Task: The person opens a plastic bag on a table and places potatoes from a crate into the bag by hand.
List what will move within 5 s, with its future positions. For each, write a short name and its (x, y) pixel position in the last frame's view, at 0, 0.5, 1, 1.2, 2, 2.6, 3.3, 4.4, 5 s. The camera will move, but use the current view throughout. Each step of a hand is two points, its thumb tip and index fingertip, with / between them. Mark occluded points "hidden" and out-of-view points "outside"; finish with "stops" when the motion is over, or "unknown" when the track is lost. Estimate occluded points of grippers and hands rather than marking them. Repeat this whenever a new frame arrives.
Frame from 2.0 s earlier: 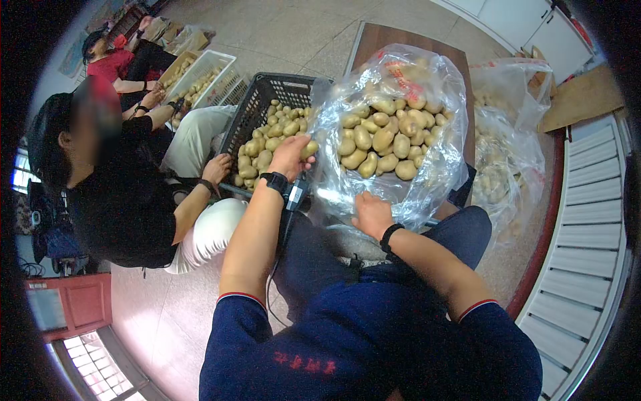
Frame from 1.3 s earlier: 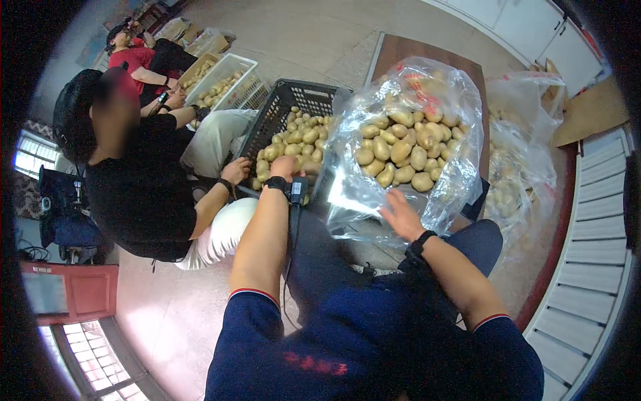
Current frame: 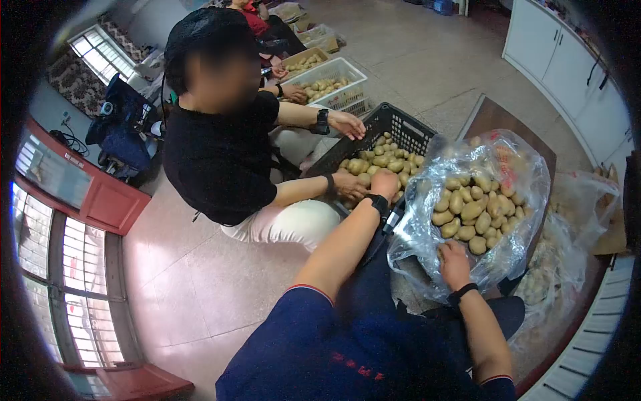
yellow potato: (449, 245) (453, 246) (436, 215) (439, 215) (411, 188) (384, 185) hidden hidden hidden
left hand: (395, 173)/(397, 178) (405, 175)/(404, 177) (442, 195)/(438, 202) (442, 202)/(440, 205) (413, 175)/(413, 177) (386, 172)/(387, 177) (371, 173)/(371, 181) (371, 188)/(370, 184) (400, 176)/(398, 176)
right hand: (444, 254)/(442, 244) (448, 250)/(453, 237) (434, 217)/(441, 207) (436, 213)/(441, 202) (479, 256)/(484, 248) (499, 258)/(504, 258) (486, 252)/(508, 242) (469, 260)/(488, 250) (475, 260)/(479, 252)

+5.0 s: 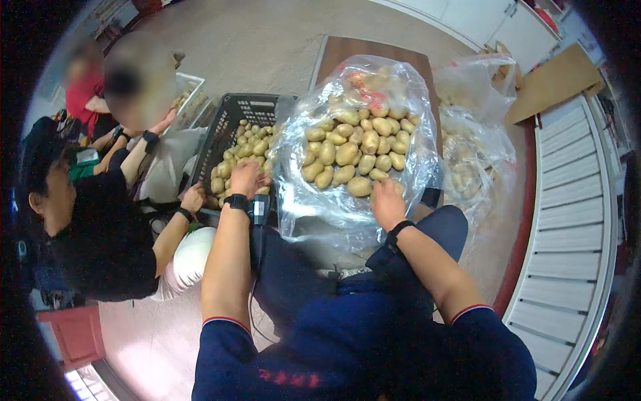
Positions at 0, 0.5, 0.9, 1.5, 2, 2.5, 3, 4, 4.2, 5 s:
yellow potato: (394, 187) (374, 194) (377, 180) (324, 182) (298, 161) (252, 169) hidden hidden hidden hidden
yellow potato: hidden hidden hidden hidden (343, 177) (357, 188) (359, 191) (362, 184) (342, 183) (300, 171)
left hand: (256, 159)/(256, 159) (270, 155)/(272, 159) (287, 152)/(287, 156) (314, 166)/(314, 163) (291, 153)/(294, 152) (254, 170)/(249, 164) (247, 186)/(239, 184) (294, 155)/(295, 159) (305, 161)/(305, 162) (298, 165)/(300, 158)
right hand: (377, 194)/(378, 184) (372, 197)/(377, 181) (372, 178)/(380, 170) (332, 178)/(324, 174) (340, 187)/(344, 176) (361, 199)/(357, 181) (364, 200)/(360, 180) (368, 175)/(360, 180) (348, 169)/(339, 179) (343, 187)/(343, 175)

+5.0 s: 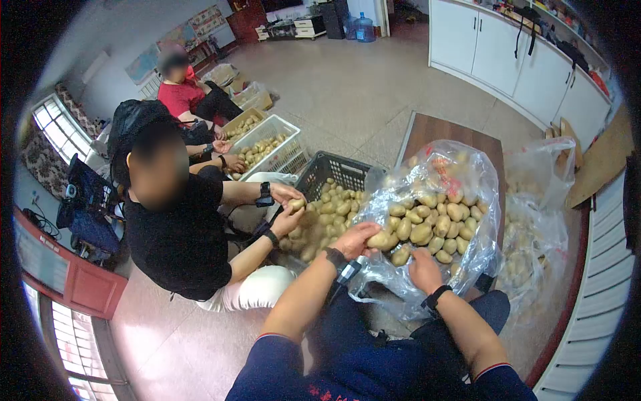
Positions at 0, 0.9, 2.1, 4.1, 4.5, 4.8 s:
yellow potato: hidden (417, 261) (364, 236) hidden hidden hidden
yellow potato: hidden hidden hidden (444, 251) (429, 255) (426, 277)
left hand: (380, 236)/(382, 230) (339, 233)/(338, 231) (370, 222)/(371, 224) (332, 224)/(331, 226) (340, 219)/(341, 221) (330, 225)/(333, 225)
right hand: (412, 262)/(414, 251) (415, 267)/(422, 259) (402, 260)/(406, 247) (447, 240)/(441, 238) (432, 244)/(427, 240) (429, 266)/(424, 264)

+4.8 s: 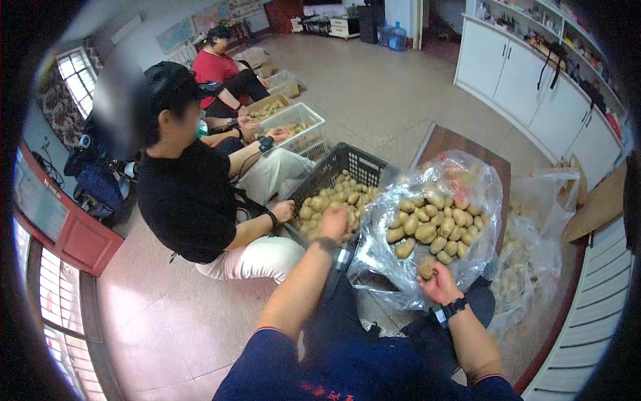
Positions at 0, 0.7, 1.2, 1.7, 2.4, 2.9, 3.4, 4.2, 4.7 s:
yellow potato: (427, 269) (432, 274) (404, 237) (383, 212) hidden hidden hidden hidden hidden
yellow potato: hidden hidden hidden (430, 226) (424, 229) (415, 245) (415, 254) (403, 250) (399, 238)
left hand: (346, 205)/(348, 206) (367, 207)/(366, 209) (398, 217)/(399, 225) (384, 195)/(387, 199) (339, 201)/(339, 206) (330, 224)/(329, 222) (342, 206)/(340, 207) (406, 232)/(401, 236) (399, 226)/(398, 229)
right hand: (431, 258)/(426, 256) (439, 265)/(437, 264) (411, 223)/(399, 233) (432, 226)/(422, 235) (428, 239)/(431, 224) (420, 252)/(420, 243) (417, 260)/(421, 250) (410, 247)/(405, 252) (430, 241)/(437, 241)

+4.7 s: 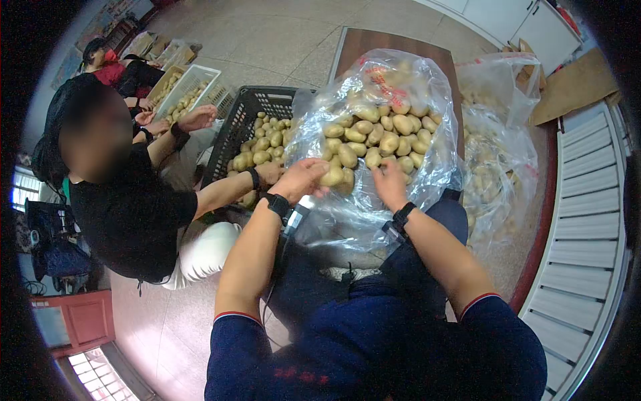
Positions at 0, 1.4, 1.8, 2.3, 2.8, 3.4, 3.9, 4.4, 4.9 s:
yellow potato: hidden (373, 181) (369, 185) (346, 189) (333, 188) (282, 162) hidden hidden hidden
left hand: (326, 163)/(329, 166) (260, 164)/(262, 164) (280, 155)/(282, 157) (312, 160)/(313, 161) (334, 167)/(339, 175) (279, 159)/(277, 152) (275, 181)/(267, 170) (273, 181)/(264, 173) (280, 168)/(276, 164)
right hand: (374, 166)/(382, 162) (374, 185)/(377, 170) (364, 185)/(370, 175) (351, 190)/(347, 187) (346, 176)/(340, 176) (381, 179)/(380, 164) (379, 184)/(382, 172) (372, 190)/(380, 178) (360, 180)/(363, 182)

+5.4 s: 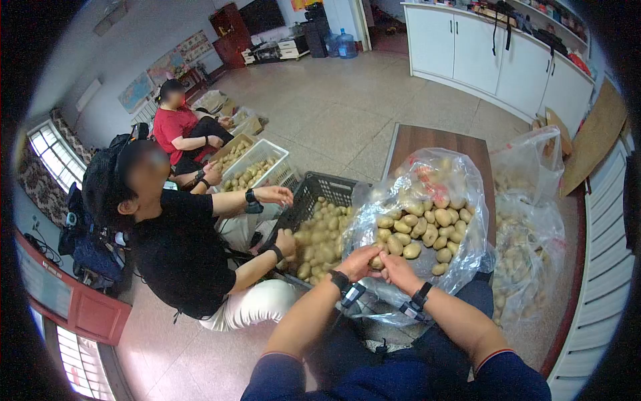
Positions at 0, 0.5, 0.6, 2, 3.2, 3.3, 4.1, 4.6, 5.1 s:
yellow potato: (378, 262) (352, 246) (342, 246) hidden hidden hidden hidden hidden hidden
yellow potato: hidden (439, 244) (440, 244) (419, 261) (389, 266) (384, 268) (347, 244) hidden hidden
yellow potato: hidden hidden hidden hidden (420, 259) (420, 259) (420, 259) (399, 270) (390, 266)
left hand: (381, 243)/(386, 249) (353, 233)/(356, 232) (339, 229)/(344, 232) (327, 251)/(322, 248) (379, 250)/(379, 250) (382, 251)/(382, 254) (344, 234)/(347, 232) (312, 244)/(313, 245) (338, 239)/(338, 241)
right hand: (382, 252)/(380, 266) (429, 249)/(436, 239) (433, 252)/(446, 238) (416, 271)/(429, 250) (391, 265)/(385, 265) (386, 265)/(382, 272) (418, 269)/(417, 258) (410, 271)/(415, 258) (402, 264)/(403, 260)

